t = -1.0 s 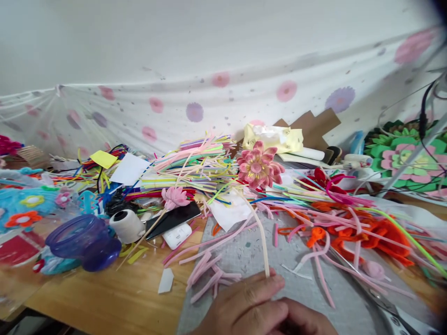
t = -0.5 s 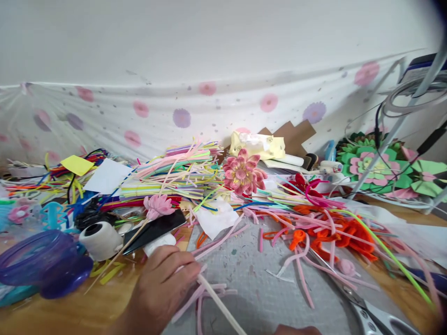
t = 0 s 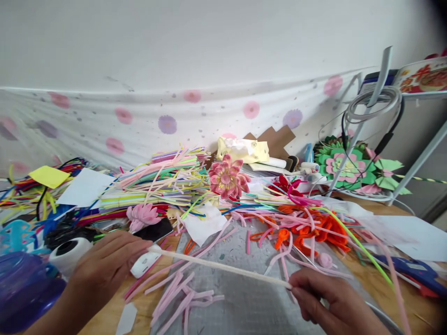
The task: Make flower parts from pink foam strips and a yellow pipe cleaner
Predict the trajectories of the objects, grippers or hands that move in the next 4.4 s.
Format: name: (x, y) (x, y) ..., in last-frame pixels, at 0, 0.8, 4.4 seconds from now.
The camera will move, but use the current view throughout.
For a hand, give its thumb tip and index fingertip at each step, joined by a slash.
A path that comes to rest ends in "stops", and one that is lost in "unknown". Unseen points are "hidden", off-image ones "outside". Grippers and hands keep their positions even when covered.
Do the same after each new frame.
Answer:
pale cream pipe cleaner: (223, 268) (217, 178) (181, 260)
bundle of yellow, pink and purple pipe cleaners: (175, 158) (175, 158) (163, 143)
left hand: (138, 255)/(149, 248) (187, 226)/(189, 232) (165, 150)/(175, 147)
right hand: (292, 288)/(294, 305) (255, 219)/(254, 229) (210, 262)/(207, 240)

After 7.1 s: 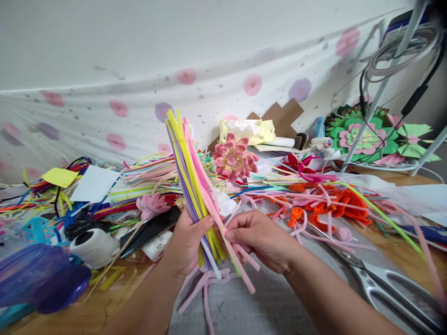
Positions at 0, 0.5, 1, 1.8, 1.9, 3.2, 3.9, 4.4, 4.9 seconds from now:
bundle of yellow, pink and purple pipe cleaners: (198, 194) (200, 193) (198, 199) (203, 199) (203, 199) (158, 197) (220, 219) (220, 218) (224, 221)
long pink pipe cleaner: hidden hidden hidden hidden hidden hidden hidden (267, 217) (270, 239)
left hand: (219, 217)/(210, 204) (226, 224)/(211, 203) (217, 224)/(213, 208) (217, 219)/(217, 207) (218, 219)/(219, 208) (161, 193)/(171, 189) (229, 225)/(226, 204) (230, 221)/(228, 210) unknown

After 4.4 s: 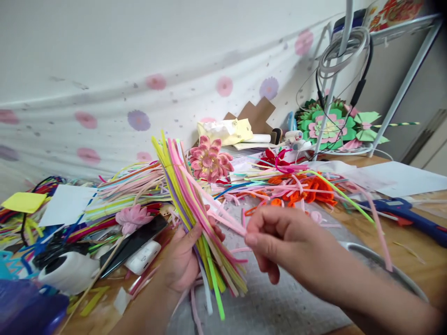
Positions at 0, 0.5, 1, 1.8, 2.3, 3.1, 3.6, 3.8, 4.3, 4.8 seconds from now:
bundle of yellow, pink and purple pipe cleaners: (196, 221) (199, 225) (202, 228) (224, 243) (221, 244) (224, 252) (223, 249) (221, 248) (216, 243) (204, 237)
long pink pipe cleaner: (223, 216) (248, 234) (285, 248) hidden hidden hidden hidden hidden hidden hidden
long pink pipe cleaner: hidden hidden hidden hidden hidden hidden hidden hidden (223, 215) (259, 203)
right hand: (244, 241)/(255, 254) (275, 239)/(274, 244) (219, 271)/(219, 243) (246, 240)/(246, 243) (234, 255)/(237, 246) (245, 255)/(238, 253) (240, 257)/(237, 247) (237, 254)/(233, 229) (234, 246)/(234, 246) (259, 215)/(261, 219)

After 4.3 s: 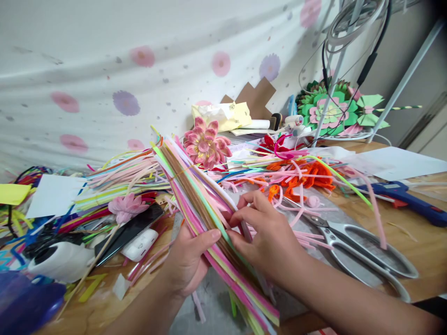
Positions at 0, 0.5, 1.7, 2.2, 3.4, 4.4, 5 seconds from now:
bundle of yellow, pink and purple pipe cleaners: (213, 228) (200, 223) (224, 227) (228, 230) (230, 230) (191, 216) hidden
bundle of pink, blue and orange pipe cleaners: (126, 170) (126, 170) (126, 170) (126, 170) (126, 170) (126, 170) (128, 156)
long pink pipe cleaner: (220, 200) (260, 183) hidden hidden hidden hidden hidden
left hand: (223, 231)/(222, 209) (199, 207)/(196, 193) (222, 226)/(218, 208) (220, 228)/(217, 203) (219, 224)/(218, 207) (191, 211)/(196, 207) (139, 159)/(140, 155)
right hand: (232, 230)/(232, 230) (261, 196)/(263, 201) (236, 235)/(225, 224) (244, 221)/(238, 218) (235, 227)/(225, 217) unknown

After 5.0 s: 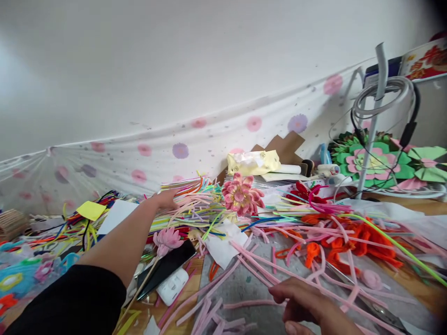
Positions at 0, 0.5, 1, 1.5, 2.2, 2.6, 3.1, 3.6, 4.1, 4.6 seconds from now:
bundle of pink, blue and orange pipe cleaners: (182, 195) (159, 163) (208, 239) (225, 257) (241, 282) (243, 276) (244, 267) (242, 266) (247, 265) (247, 267)
thick bunch of pink pipe cleaners: hidden hidden hidden hidden (277, 262) (278, 264) (299, 248) (273, 267) (274, 267) (276, 271)
left hand: (187, 197)/(187, 192) (166, 168)/(159, 172) (205, 224)/(221, 226) (239, 263)/(242, 254) (258, 292)/(261, 280) (260, 291)/(265, 279) (261, 284)/(258, 273) (261, 284)/(260, 260) (261, 284)/(254, 252) (260, 285)/(259, 257)

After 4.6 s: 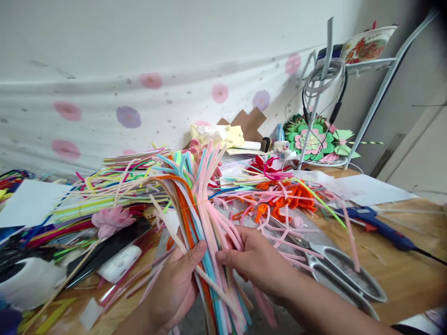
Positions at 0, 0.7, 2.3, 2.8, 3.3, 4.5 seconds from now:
bundle of pink, blue and orange pipe cleaners: (204, 233) (205, 236) (119, 206) hidden hidden (108, 172)
thick bunch of pink pipe cleaners: (225, 226) (227, 226) (218, 233) (236, 214) (237, 229) (253, 236)
left hand: (208, 240)/(212, 218) (210, 241)/(209, 218) (123, 198)/(123, 187) unknown
right hand: (220, 259)/(224, 254) (231, 261)/(224, 253) (253, 260)/(257, 279) (250, 224)/(249, 228) (258, 234)/(252, 227) (306, 294)/(285, 276)

